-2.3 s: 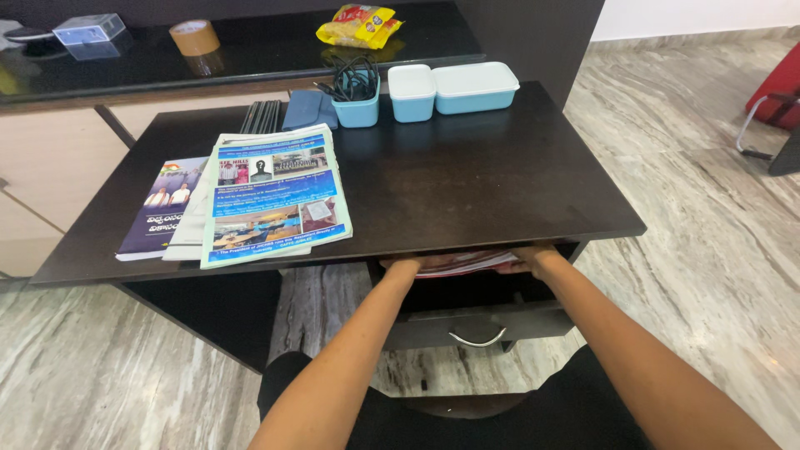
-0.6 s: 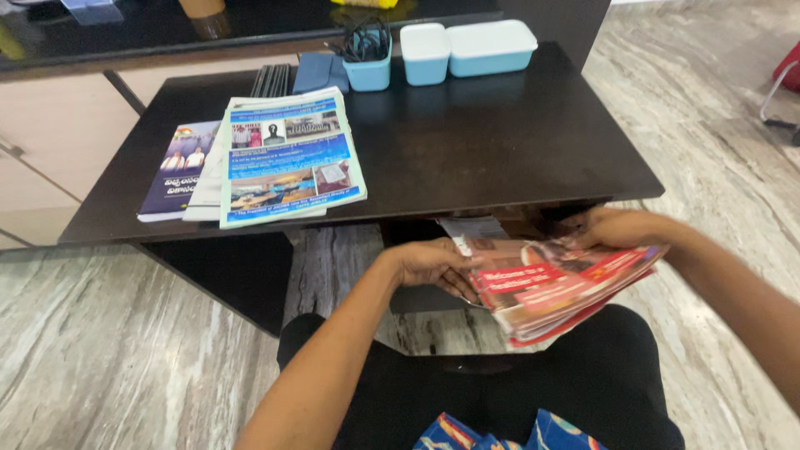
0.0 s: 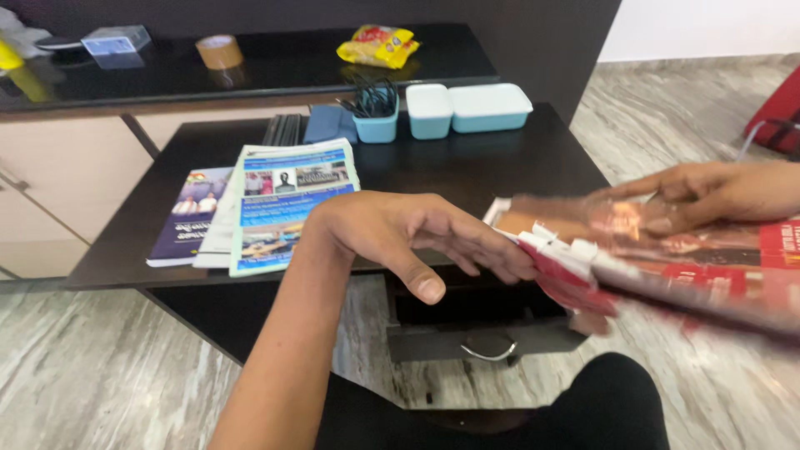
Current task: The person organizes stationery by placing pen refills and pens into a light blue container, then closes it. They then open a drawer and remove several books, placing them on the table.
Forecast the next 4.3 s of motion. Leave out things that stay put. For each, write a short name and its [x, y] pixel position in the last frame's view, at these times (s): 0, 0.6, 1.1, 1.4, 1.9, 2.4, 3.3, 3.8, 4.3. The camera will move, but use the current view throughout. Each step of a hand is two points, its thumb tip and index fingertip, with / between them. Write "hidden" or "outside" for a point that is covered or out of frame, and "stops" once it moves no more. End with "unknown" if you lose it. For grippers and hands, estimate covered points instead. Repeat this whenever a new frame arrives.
stack of magazines with red health insurance cover: [662, 265] [402, 157] [313, 196] [296, 192] [305, 197] stops
navy and orange Physics book: hidden hidden hidden hidden hidden hidden hidden [476, 262] [473, 282]
left hand: [429, 304]/[514, 262] [316, 149]/[320, 131] [251, 188]/[240, 164] [267, 156]/[245, 135] [437, 141]/[435, 131] [485, 274]/[500, 275] [444, 232]/[425, 217] [444, 253]/[417, 230] [432, 258]/[417, 256]
right hand: [623, 211]/[602, 207] [441, 125]/[436, 114] [346, 168]/[352, 167] [361, 165]/[375, 153] [436, 149]/[439, 146] [531, 274]/[524, 284] [475, 227]/[492, 206] [499, 247]/[505, 226] [498, 264]/[490, 266]

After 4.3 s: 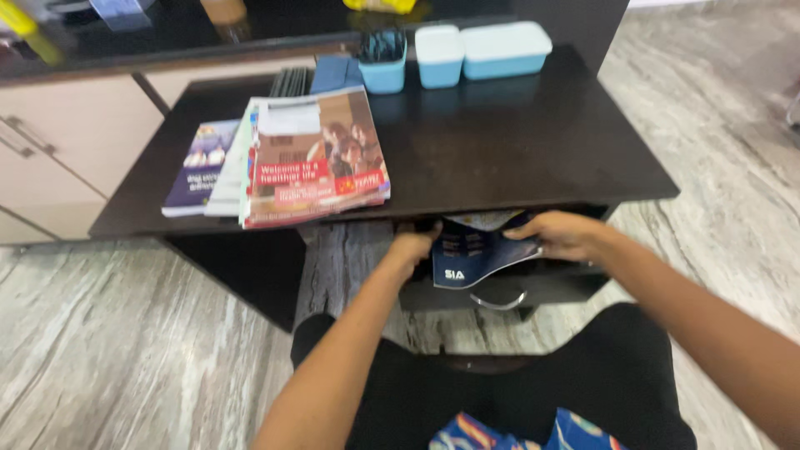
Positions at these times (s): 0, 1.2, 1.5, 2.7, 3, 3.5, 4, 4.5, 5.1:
navy and orange Physics book: [481, 250] [334, 166] [310, 135] [317, 147] stops
left hand: [441, 226]/[427, 225] [249, 185]/[274, 164] [254, 154]/[241, 130] [456, 135]/[454, 139] [473, 259]/[485, 247] [455, 203]/[441, 186] [448, 213]/[438, 205] [444, 219]/[432, 216] [436, 235]/[423, 224]
right hand: [507, 230]/[500, 234] [375, 145]/[369, 117] [347, 128]/[354, 108] [454, 124]/[451, 124] [511, 264]/[500, 261] [480, 201]/[492, 182] [479, 192]/[492, 168] [504, 226]/[518, 205] [508, 249]/[497, 215]

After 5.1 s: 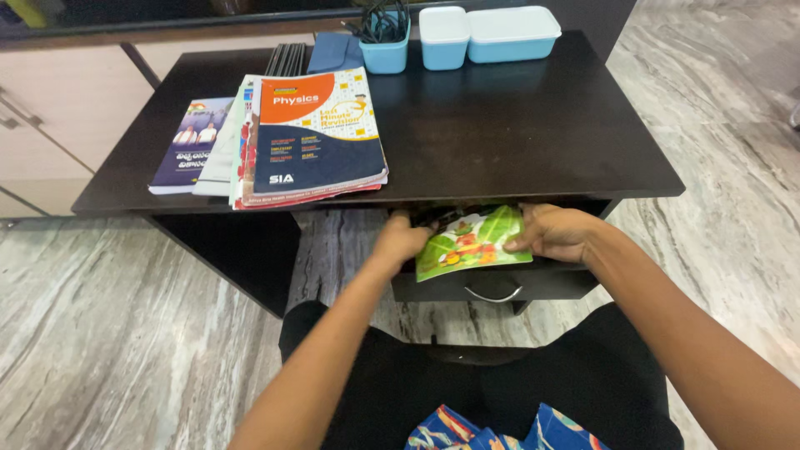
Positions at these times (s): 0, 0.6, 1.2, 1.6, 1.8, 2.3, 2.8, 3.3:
green festival booklet: [472, 240] [347, 303] [313, 118] [304, 125] [304, 127] [299, 135] stops
left hand: [436, 226]/[423, 214] [272, 341]/[305, 300] [256, 136]/[241, 114] [253, 140]/[238, 120] [257, 138]/[241, 114] [365, 98]/[359, 74] [486, 257]/[504, 249] [435, 224]/[429, 220]
right hand: [510, 243]/[500, 208] [401, 302]/[389, 316] [353, 106]/[353, 98] [339, 111]/[347, 104] [337, 122]/[354, 109] [363, 98]/[374, 101] [526, 247]/[535, 256] [498, 204]/[507, 186]

